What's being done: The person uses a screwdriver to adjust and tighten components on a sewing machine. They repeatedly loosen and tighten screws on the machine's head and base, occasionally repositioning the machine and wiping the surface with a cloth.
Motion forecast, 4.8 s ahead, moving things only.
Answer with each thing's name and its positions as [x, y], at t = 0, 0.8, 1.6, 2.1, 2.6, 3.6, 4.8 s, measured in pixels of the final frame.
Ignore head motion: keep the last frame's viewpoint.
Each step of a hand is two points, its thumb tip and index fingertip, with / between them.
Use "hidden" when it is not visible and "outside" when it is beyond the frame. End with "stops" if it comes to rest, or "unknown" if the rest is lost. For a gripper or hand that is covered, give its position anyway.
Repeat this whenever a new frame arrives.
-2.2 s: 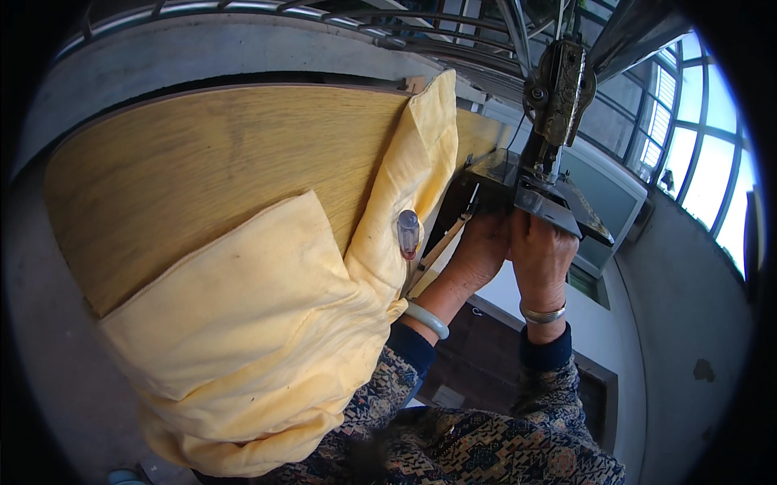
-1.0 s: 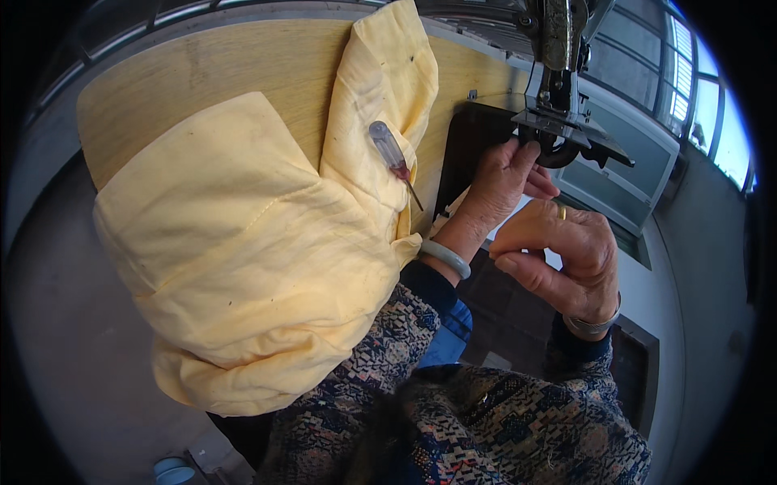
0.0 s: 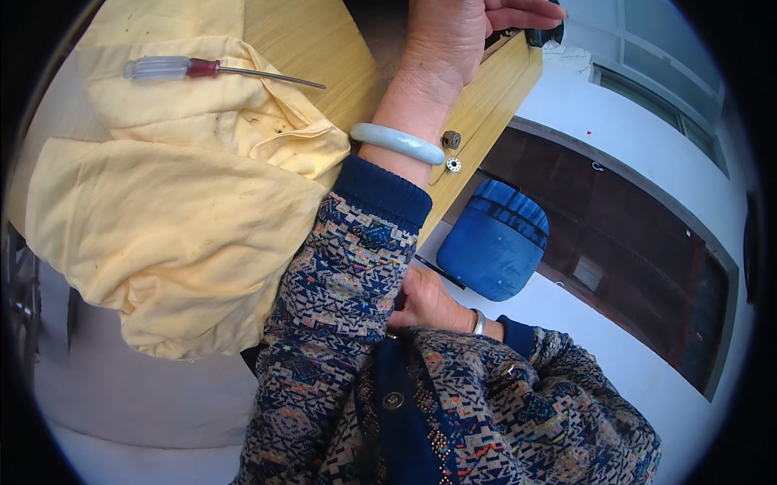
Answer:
left hand: outside outside/[508, 5] outside/[518, 7] outside/[519, 1] outside outside outside
right hand: [375, 312]/[383, 280] [529, 260]/[534, 250] unknown

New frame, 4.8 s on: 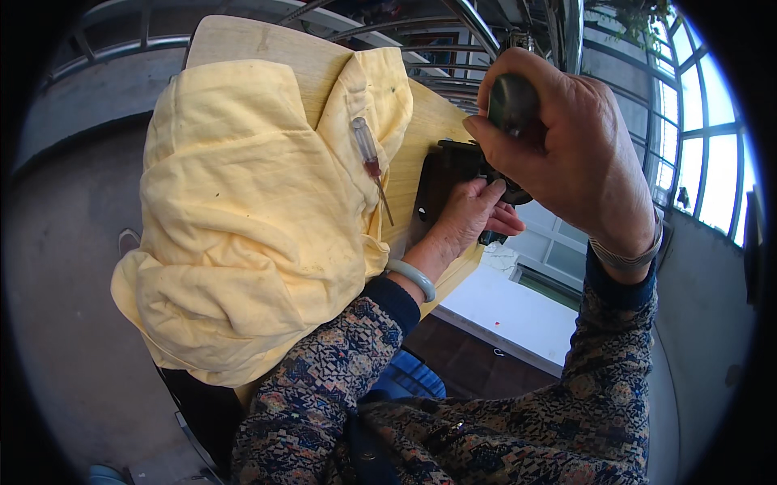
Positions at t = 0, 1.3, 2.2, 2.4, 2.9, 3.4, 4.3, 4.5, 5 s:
green-handled screwdriver: [511, 107] [519, 115] [514, 126] [530, 130] [522, 131] [508, 112] [499, 110] [503, 110] [490, 119]
right hand: [473, 119]/[493, 104] [495, 126]/[496, 106] [494, 141]/[493, 121] [508, 141]/[501, 120] [504, 145]/[496, 121] [485, 132]/[486, 108] [483, 141]/[480, 104] [472, 149]/[478, 116] [486, 154]/[479, 98]

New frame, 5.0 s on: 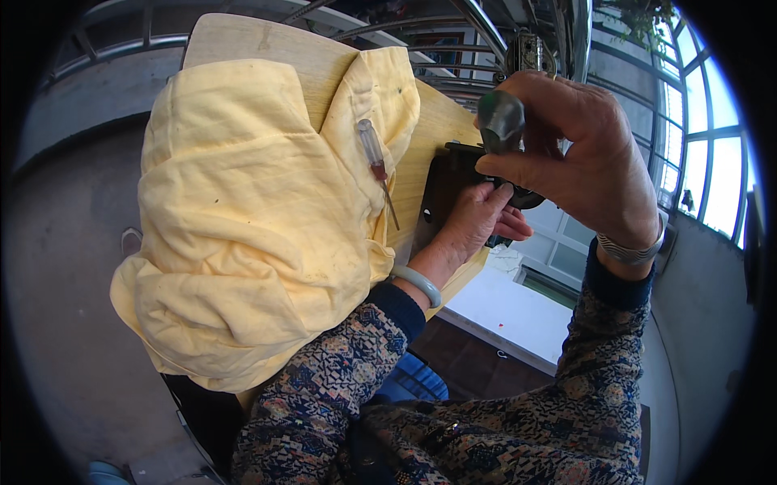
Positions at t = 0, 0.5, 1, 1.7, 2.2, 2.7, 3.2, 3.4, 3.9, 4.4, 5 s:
green-handled screwdriver: [500, 124] [498, 118] [479, 110] [475, 122] [464, 124] [464, 116] [469, 119] [484, 110] [458, 115] [469, 110] [456, 121]
right hand: [496, 160]/[490, 102] [492, 170]/[478, 106] [473, 160]/[470, 88] [475, 172]/[459, 98] [463, 172]/[453, 101] [466, 167]/[461, 103] [468, 171]/[457, 92] [464, 149]/[463, 72] [468, 151]/[465, 104] [471, 154]/[466, 106] [470, 158]/[470, 125]

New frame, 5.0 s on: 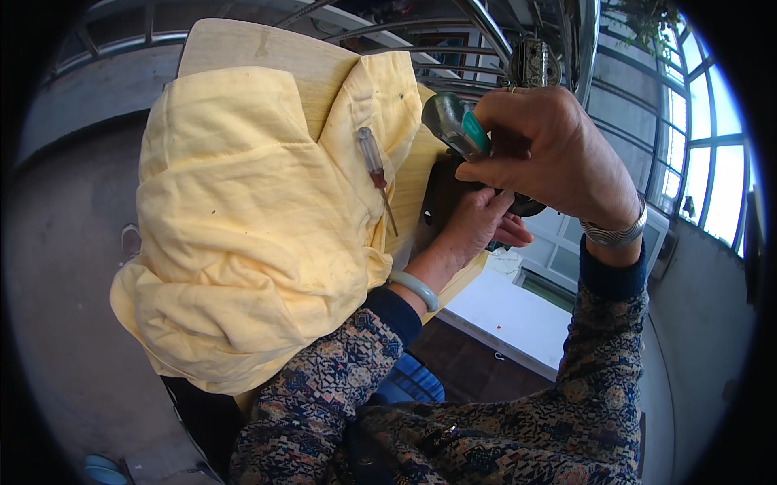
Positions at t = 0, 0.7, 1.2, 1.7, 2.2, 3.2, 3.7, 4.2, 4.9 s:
green-handled screwdriver: [460, 130] [464, 138] [471, 124] [448, 128] [455, 98] [479, 120] [457, 105] [454, 106] [448, 99]
left hand: [513, 181]/[519, 202] [511, 184]/[519, 202] [510, 188]/[512, 208] [526, 228]/[498, 247] [496, 185]/[453, 181] [505, 160]/[501, 138] [501, 148]/[489, 149] [510, 142]/[484, 150] [497, 136]/[484, 149]
right hand: [473, 169]/[474, 134] [468, 179]/[473, 143] [446, 150]/[470, 120] [436, 160]/[456, 126] [436, 139]/[475, 105] [435, 176]/[477, 92] [440, 152]/[469, 103] [454, 150]/[436, 76] [432, 129]/[408, 55]

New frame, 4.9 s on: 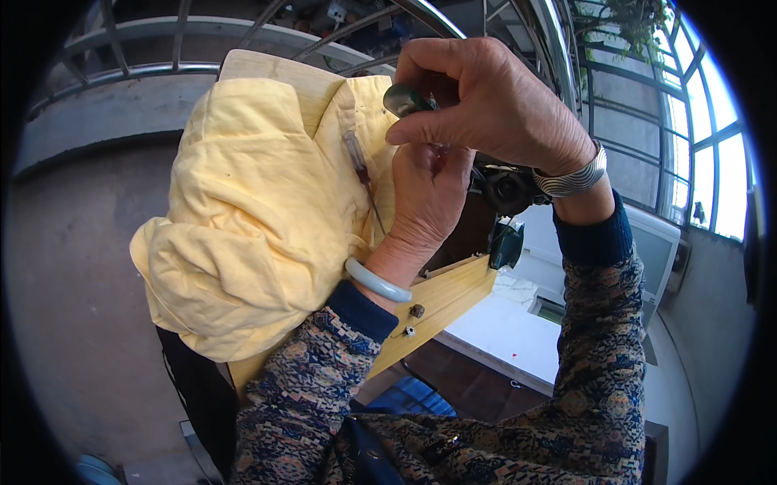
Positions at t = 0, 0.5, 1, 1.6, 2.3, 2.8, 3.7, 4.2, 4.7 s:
green-handled screwdriver: [410, 103] [408, 94] [410, 97] [406, 96] [403, 98] [399, 102] [401, 94] [395, 91] [387, 92]
left hand: [465, 135]/[459, 150] [468, 134]/[457, 139] [467, 131]/[458, 132] [469, 130]/[458, 129] [466, 131]/[458, 139] [462, 132]/[458, 147] [471, 134]/[456, 139] [455, 172]/[449, 193] [492, 193]/[497, 212]
right hand: [400, 127]/[378, 74] [388, 133]/[390, 89] [405, 126]/[387, 76] [383, 126]/[393, 74] [390, 128]/[392, 90] [389, 138]/[385, 91] [388, 133]/[381, 87] [377, 124]/[383, 88] [368, 123]/[374, 90]

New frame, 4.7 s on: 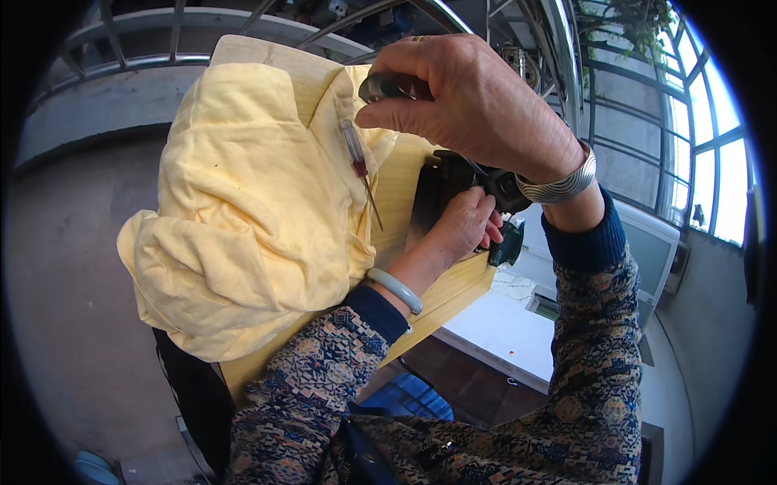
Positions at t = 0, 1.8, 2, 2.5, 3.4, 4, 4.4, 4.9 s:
green-handled screwdriver: [388, 90] [406, 111] [393, 132] [395, 121] [394, 128] [395, 130] [403, 114] [402, 116]
right hand: [369, 121]/[376, 88] [400, 140]/[392, 91] [403, 160]/[371, 111] [403, 155]/[383, 105] [409, 157]/[395, 115] [409, 159]/[392, 123] [402, 144]/[392, 100] [398, 150]/[414, 111]

